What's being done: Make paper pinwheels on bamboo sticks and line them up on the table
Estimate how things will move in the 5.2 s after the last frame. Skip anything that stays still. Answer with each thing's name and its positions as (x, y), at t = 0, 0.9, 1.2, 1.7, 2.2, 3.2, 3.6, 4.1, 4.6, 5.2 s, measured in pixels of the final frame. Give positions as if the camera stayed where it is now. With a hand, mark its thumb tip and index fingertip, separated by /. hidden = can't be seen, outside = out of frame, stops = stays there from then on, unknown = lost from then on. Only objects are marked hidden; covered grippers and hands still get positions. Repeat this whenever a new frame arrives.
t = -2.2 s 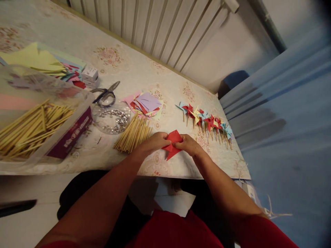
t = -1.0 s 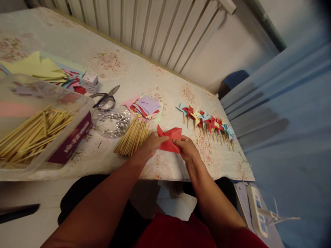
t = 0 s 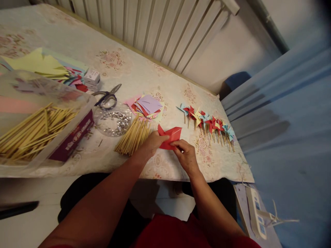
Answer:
red paper pinwheel: (170, 137) (170, 137) (170, 137) (170, 137) (170, 137) (171, 138) (181, 155) (204, 173) (210, 178) (217, 183)
left hand: (171, 138)/(169, 139) (170, 139)/(168, 141) (171, 139)/(169, 140) (171, 139)/(168, 140) (171, 138)/(169, 139) (170, 140)/(169, 140) (182, 157)/(181, 156) (207, 178)/(204, 174) (211, 182)/(209, 177) (221, 183)/(211, 180)
right hand: (174, 148)/(170, 146) (171, 141)/(173, 145) (171, 141)/(173, 145) (172, 142)/(173, 146) (171, 141)/(173, 146) (181, 138)/(181, 140) (186, 157)/(182, 153) (204, 176)/(201, 172) (211, 180)/(208, 177) (218, 183)/(214, 177)

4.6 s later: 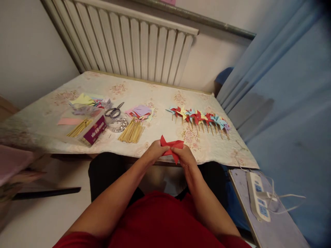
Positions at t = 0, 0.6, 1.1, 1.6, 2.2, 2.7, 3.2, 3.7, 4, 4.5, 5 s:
red paper pinwheel: (171, 147) (173, 147) (171, 143) (169, 144) (165, 143) (163, 145) (163, 146) stops
left hand: (170, 148)/(171, 147) (171, 145)/(169, 147) (172, 147)/(172, 145) (170, 144)/(169, 145) (165, 142)/(163, 144) (164, 143)/(163, 145) (167, 145)/(165, 146) (167, 146)/(166, 147) stops

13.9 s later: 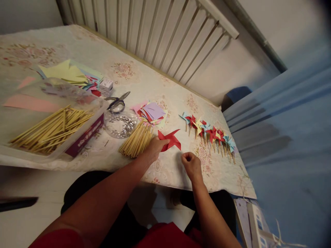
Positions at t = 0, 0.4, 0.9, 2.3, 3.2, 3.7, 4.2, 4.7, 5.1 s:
left hand: (171, 141)/(170, 140) (173, 141)/(172, 140) (173, 142)/(173, 142) (171, 145)/(172, 145) (170, 144)/(172, 143) (171, 146)/(172, 146) (171, 146)/(172, 144) (172, 147)/(174, 146) (173, 148)/(175, 147)
right hand: (183, 156)/(182, 158) (178, 145)/(175, 146) (175, 144)/(173, 145) (175, 145)/(174, 148) (174, 144)/(174, 147) (173, 145)/(177, 138) (173, 146)/(176, 147) stops

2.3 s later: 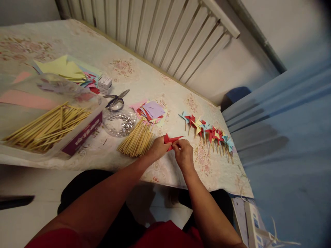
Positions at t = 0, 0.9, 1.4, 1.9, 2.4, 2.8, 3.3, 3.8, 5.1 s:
red paper pinwheel: (171, 141) (171, 141) (172, 142) (172, 143) (172, 144) (173, 145) (173, 145) (171, 146) (178, 163)
left hand: (171, 144)/(172, 144) (170, 144)/(172, 143) (170, 145)/(172, 145) (170, 145)/(172, 143) (171, 146)/(173, 145) (172, 147)/(174, 146) (174, 149)/(176, 147) (172, 149)/(173, 148) (179, 165)/(179, 162)
right hand: (175, 144)/(173, 147) (174, 144)/(173, 146) (173, 145)/(177, 137) (172, 146)/(175, 147) (172, 146)/(174, 148) (173, 147)/(175, 148) (174, 147)/(175, 149) (173, 148)/(175, 151) (180, 163)/(180, 162)

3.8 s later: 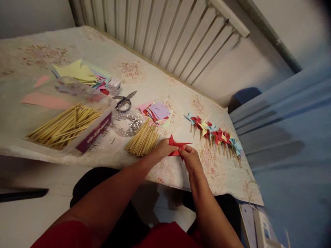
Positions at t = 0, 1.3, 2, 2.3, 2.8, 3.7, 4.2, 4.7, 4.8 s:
red paper pinwheel: (177, 147) (183, 164) (209, 173) stops
bamboo stick: hidden hidden hidden hidden hidden (187, 167) (215, 190) (218, 202) (220, 196)
left hand: (177, 150)/(178, 149) (184, 166)/(184, 164) (162, 155)/(163, 150) (160, 151)/(160, 148) (162, 148)/(161, 146) (189, 164)/(188, 166) (224, 189)/(211, 185) (228, 193)/(215, 194) (230, 194)/(214, 192)
right hand: (179, 149)/(180, 152) (185, 164)/(185, 164) (210, 174)/(209, 170) stops

